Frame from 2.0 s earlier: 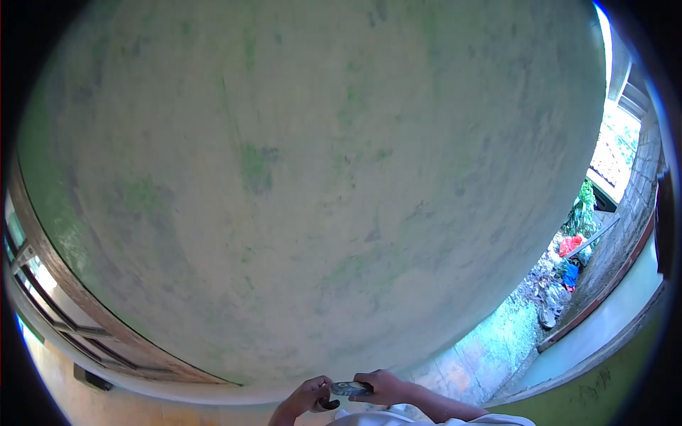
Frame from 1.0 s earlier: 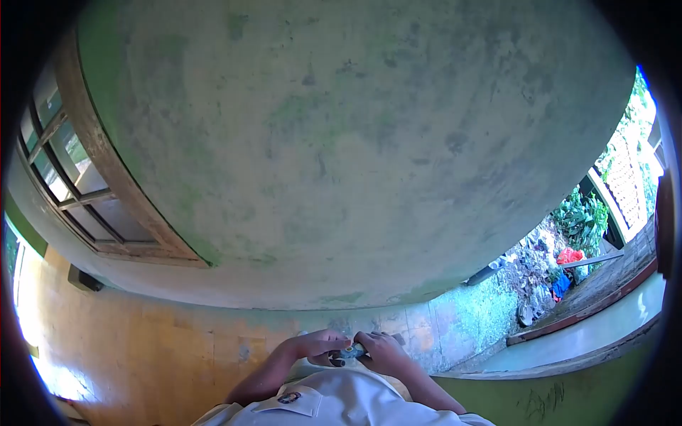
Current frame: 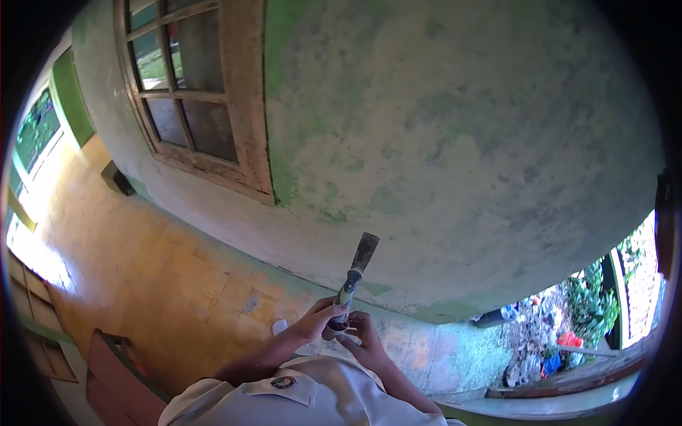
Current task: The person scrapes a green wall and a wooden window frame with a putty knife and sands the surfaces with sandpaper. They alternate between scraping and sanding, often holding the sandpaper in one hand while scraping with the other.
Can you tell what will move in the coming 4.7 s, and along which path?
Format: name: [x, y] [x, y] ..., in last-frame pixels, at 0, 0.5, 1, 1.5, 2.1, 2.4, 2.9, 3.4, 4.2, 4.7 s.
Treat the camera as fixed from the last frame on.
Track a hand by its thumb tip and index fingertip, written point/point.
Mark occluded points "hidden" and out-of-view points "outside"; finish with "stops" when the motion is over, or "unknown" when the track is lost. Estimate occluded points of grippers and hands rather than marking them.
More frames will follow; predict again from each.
putty knife with green and yellow handle: [354, 276] [292, 244] [246, 217] [300, 199] [284, 187] [265, 186] [192, 205] [131, 235] [109, 193] [96, 181]
brown sandpaper sheet: [335, 327] [269, 294] [225, 265] [231, 231] [259, 190] [243, 192] [172, 217] [120, 253] [101, 210] [88, 195]
left hand: [344, 307]/[347, 312] [279, 275]/[285, 280] [238, 249]/[238, 257] [239, 207]/[238, 227] [262, 169]/[263, 175] [240, 185]/[243, 178] [167, 216]/[169, 207] [114, 264]/[112, 256] [96, 218]/[95, 214] [81, 204]/[81, 200]
right hand: [341, 337]/[349, 319] [293, 280]/[287, 259] [246, 237]/[233, 219] [292, 205]/[294, 198] [274, 196]/[272, 190] [257, 192]/[255, 185] [184, 211]/[184, 204] [125, 242]/[127, 239] [106, 200]/[107, 200] [93, 187]/[94, 187]

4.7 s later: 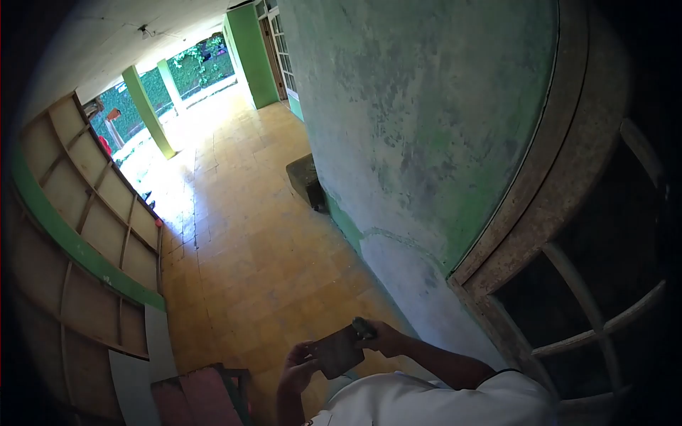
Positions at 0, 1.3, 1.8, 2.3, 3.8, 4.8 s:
putty knife with green and yellow handle: [364, 329] [359, 205] [377, 184] [363, 166] [345, 161] [402, 212]
brown sandpaper sheet: [338, 353] [332, 210] [350, 184] [342, 164] [330, 158] [382, 197]
left hand: [318, 363]/[313, 347] [315, 209]/[313, 203] [335, 182]/[336, 177] [333, 162]/[338, 156] [329, 153]/[326, 156] [375, 191]/[378, 183]
right hand: [358, 346]/[354, 335] [348, 212]/[352, 206] [362, 186]/[369, 186] [351, 166]/[357, 168] [333, 157]/[343, 162] [388, 206]/[395, 210]

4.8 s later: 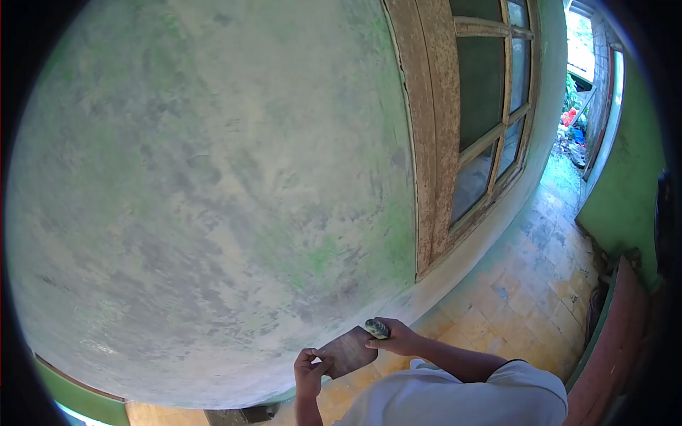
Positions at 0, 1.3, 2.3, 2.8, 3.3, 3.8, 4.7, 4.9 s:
putty knife with green and yellow handle: [377, 329] [409, 267] [483, 201] [459, 194] [489, 212] [461, 202] [478, 209] [458, 201]
brown sandpaper sheet: [347, 353] [363, 357] [363, 361] stops
left hand: [330, 360]/[320, 355] [353, 363]/[343, 359] [354, 367]/[344, 364] [356, 367]/[346, 363] stops
right hand: [369, 345]/[373, 337] [411, 300]/[399, 270] [531, 203]/[507, 200] [490, 178]/[482, 187] [511, 201]/[506, 209] [472, 197]/[469, 201] [496, 205]/[494, 208] [468, 196]/[471, 200]

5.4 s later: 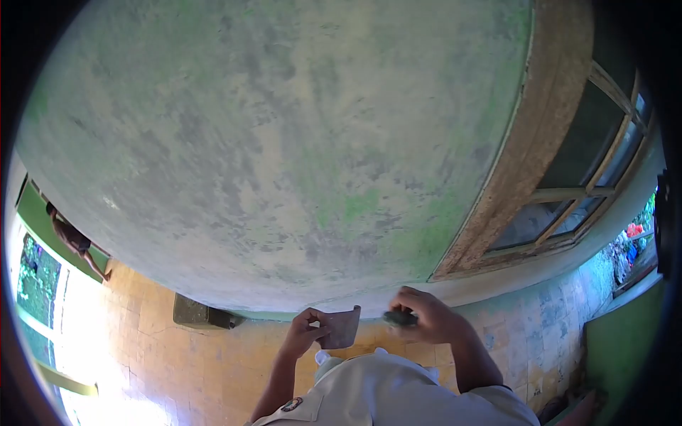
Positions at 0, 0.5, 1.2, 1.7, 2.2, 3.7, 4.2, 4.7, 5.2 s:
putty knife with green and yellow handle: [401, 317] [419, 313] [348, 313] [341, 293] [330, 292] [307, 321] [287, 330] [354, 340] [462, 353]
brown sandpaper sheet: [339, 328] [343, 317] [310, 305] [281, 297] [245, 285] [263, 324] [259, 311] [318, 321] [424, 335]
left hand: [327, 328]/[323, 320] [334, 316]/[333, 307] [305, 306]/[308, 298] [279, 303]/[279, 296] [243, 284]/[240, 282] [272, 305]/[261, 319] [269, 293]/[266, 303] [329, 302]/[321, 315] [438, 311]/[442, 319]
right hand: [394, 321]/[398, 307] [433, 352]/[432, 316] [346, 315]/[341, 310] [343, 279]/[336, 283] [337, 267]/[332, 285] [308, 309]/[307, 314] [280, 345]/[283, 329] [364, 360]/[365, 335] [463, 386]/[481, 365]

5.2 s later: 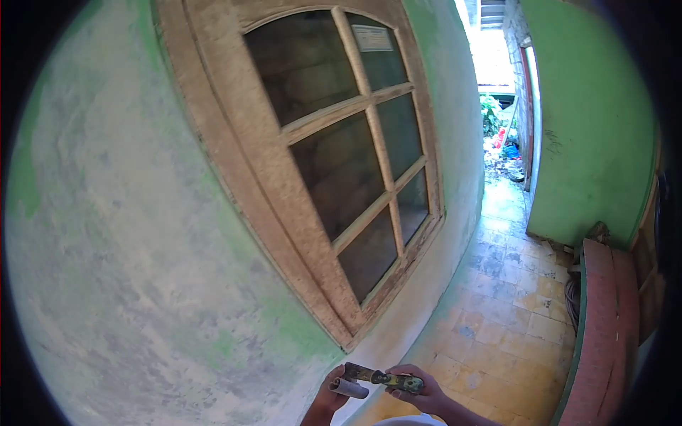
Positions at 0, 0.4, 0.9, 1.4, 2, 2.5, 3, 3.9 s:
putty knife with green and yellow handle: [380, 378] [424, 348] [445, 276] [479, 232] [501, 197] [500, 172] [498, 151] [479, 91]
brown sandpaper sheet: [350, 389] [390, 357] [419, 282] hidden hidden hidden [475, 180] [473, 179]
left hand: [341, 368]/[353, 370] [385, 337]/[392, 340] [415, 264]/[419, 268] [449, 256]/[445, 266] [470, 210]/[469, 218] [483, 204]/[477, 203] [479, 180]/[478, 182] [471, 176]/[468, 178]
right hand: [395, 396]/[392, 375] [441, 362]/[441, 345] [456, 286]/[458, 274] [474, 233]/[479, 227] [510, 192]/[512, 194] [510, 186]/[507, 188] [506, 146]/[505, 147] [492, 87]/[488, 88]

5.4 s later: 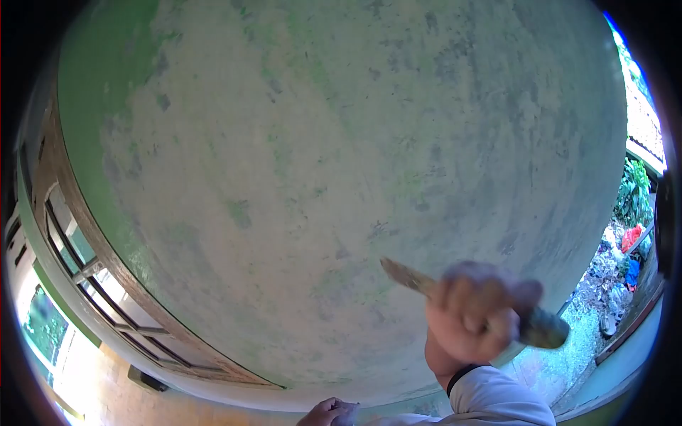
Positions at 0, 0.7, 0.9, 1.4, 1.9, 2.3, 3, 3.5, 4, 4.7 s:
putty knife with green and yellow handle: [469, 299] [484, 296] [496, 301] [487, 279] [479, 284] [492, 267] [510, 280] [485, 268] [474, 261] [475, 255]
right hand: [498, 312]/[479, 321] [516, 307]/[511, 307] [530, 315]/[518, 305] [521, 278]/[504, 284] [496, 286]/[497, 286] [511, 257]/[509, 275] [550, 277]/[541, 277] [534, 270]/[515, 271] [538, 279]/[511, 277] [530, 263]/[501, 268]

